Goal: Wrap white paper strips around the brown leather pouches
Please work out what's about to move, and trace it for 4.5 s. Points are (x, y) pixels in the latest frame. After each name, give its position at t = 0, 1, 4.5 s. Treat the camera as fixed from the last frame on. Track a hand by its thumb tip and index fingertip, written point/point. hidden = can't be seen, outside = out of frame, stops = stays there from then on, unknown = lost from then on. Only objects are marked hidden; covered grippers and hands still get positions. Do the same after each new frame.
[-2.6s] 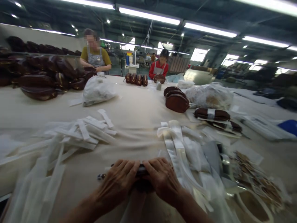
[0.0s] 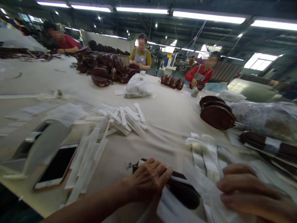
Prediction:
wide translucent white paper strip: (173, 206) (167, 192) (159, 188)
left hand: (169, 185)/(172, 171) (161, 178)/(168, 164) (168, 160)/(165, 160)
right hand: (228, 203)/(215, 194) (175, 179)/(167, 159) (186, 197)/(180, 190)

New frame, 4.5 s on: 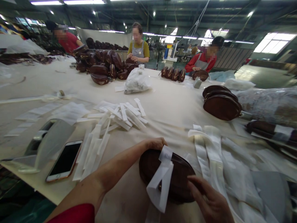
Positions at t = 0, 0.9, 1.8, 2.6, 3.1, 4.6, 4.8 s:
wide translucent white paper strip: (161, 178) (166, 181) (165, 184) (170, 186) (170, 185) (168, 185) (168, 186)
left hand: (170, 152)/(167, 152) (168, 157)/(167, 156) (161, 156)/(163, 155) (168, 195)/(171, 185) (166, 192)/(169, 187) (163, 195)/(170, 183) (163, 195)/(170, 184)
right hand: (186, 186)/(181, 179) (177, 161)/(170, 155) (174, 169)/(166, 165) (173, 172)/(166, 165) (179, 178)/(167, 165) (174, 203)/(164, 185) (180, 207)/(167, 186)

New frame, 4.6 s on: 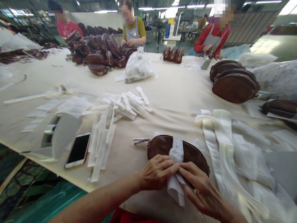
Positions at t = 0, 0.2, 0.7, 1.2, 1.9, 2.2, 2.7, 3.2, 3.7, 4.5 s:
brown leather pouch: (178, 160) (178, 160) (178, 158) (178, 157) (177, 149) stops
wide translucent white paper strip: (176, 168) (176, 169) (176, 164) (176, 164) (177, 157) (177, 157) (175, 155) (175, 153) (177, 147) (178, 154)
left hand: (172, 177)/(179, 166) (172, 178)/(178, 167) (171, 176)/(175, 168) (170, 174)/(174, 167) (171, 165)/(175, 158) (171, 164)/(175, 159) (171, 165)/(176, 160) (169, 167)/(175, 160) (179, 169)/(180, 160) (174, 167)/(180, 162)
right hand: (183, 184)/(173, 169) (189, 187)/(175, 169) (183, 181)/(174, 172) (189, 181)/(175, 171) (185, 170)/(176, 159) (186, 170)/(177, 159) (183, 170)/(173, 163) (180, 171)/(173, 163) (180, 170)/(175, 162) outside

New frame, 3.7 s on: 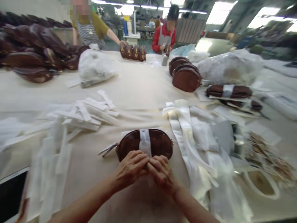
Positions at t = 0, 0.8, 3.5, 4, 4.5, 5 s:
wide translucent white paper strip: (145, 147) (148, 153) (148, 155) (148, 154) (147, 156) (146, 148)
long flat white paper strip: hidden hidden (226, 207) (158, 166) (155, 165) (150, 169)
left hand: (149, 170)/(150, 160) (146, 169)/(151, 161) (142, 165)/(151, 160) (144, 165)/(151, 159) (142, 168)/(150, 161) (144, 171)/(148, 163)
right hand: (151, 169)/(146, 164) (267, 184)/(263, 182) (216, 216)/(210, 206) (147, 170)/(147, 176) (147, 174)/(150, 184) (148, 172)/(146, 162)

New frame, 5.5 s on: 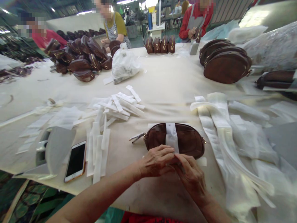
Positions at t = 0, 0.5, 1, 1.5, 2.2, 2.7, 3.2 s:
wide translucent white paper strip: (172, 141) (172, 147) (172, 150) (172, 150) (171, 142) (170, 140) (170, 140)
long flat white paper strip: (178, 161) (178, 161) (178, 161) (178, 161) (173, 161) stops
left hand: (174, 168)/(175, 157) (172, 160)/(173, 158) (171, 162)/(176, 157) (172, 164)/(177, 159) (170, 167)/(174, 161) (168, 164)/(169, 165) (168, 168)/(174, 162)
right hand: (175, 161)/(173, 153) (187, 183)/(176, 172) (183, 186)/(173, 183) (183, 187)/(171, 183) (182, 169)/(171, 167) (174, 154)/(172, 155) (173, 152)/(173, 155)

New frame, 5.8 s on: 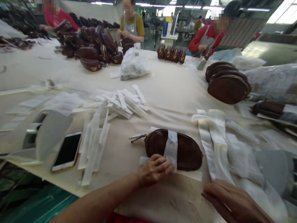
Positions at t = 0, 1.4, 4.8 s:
long flat white paper strip: (173, 170) (169, 165) hidden
right hand: (209, 199)/(208, 203) (178, 167)/(169, 161) unknown

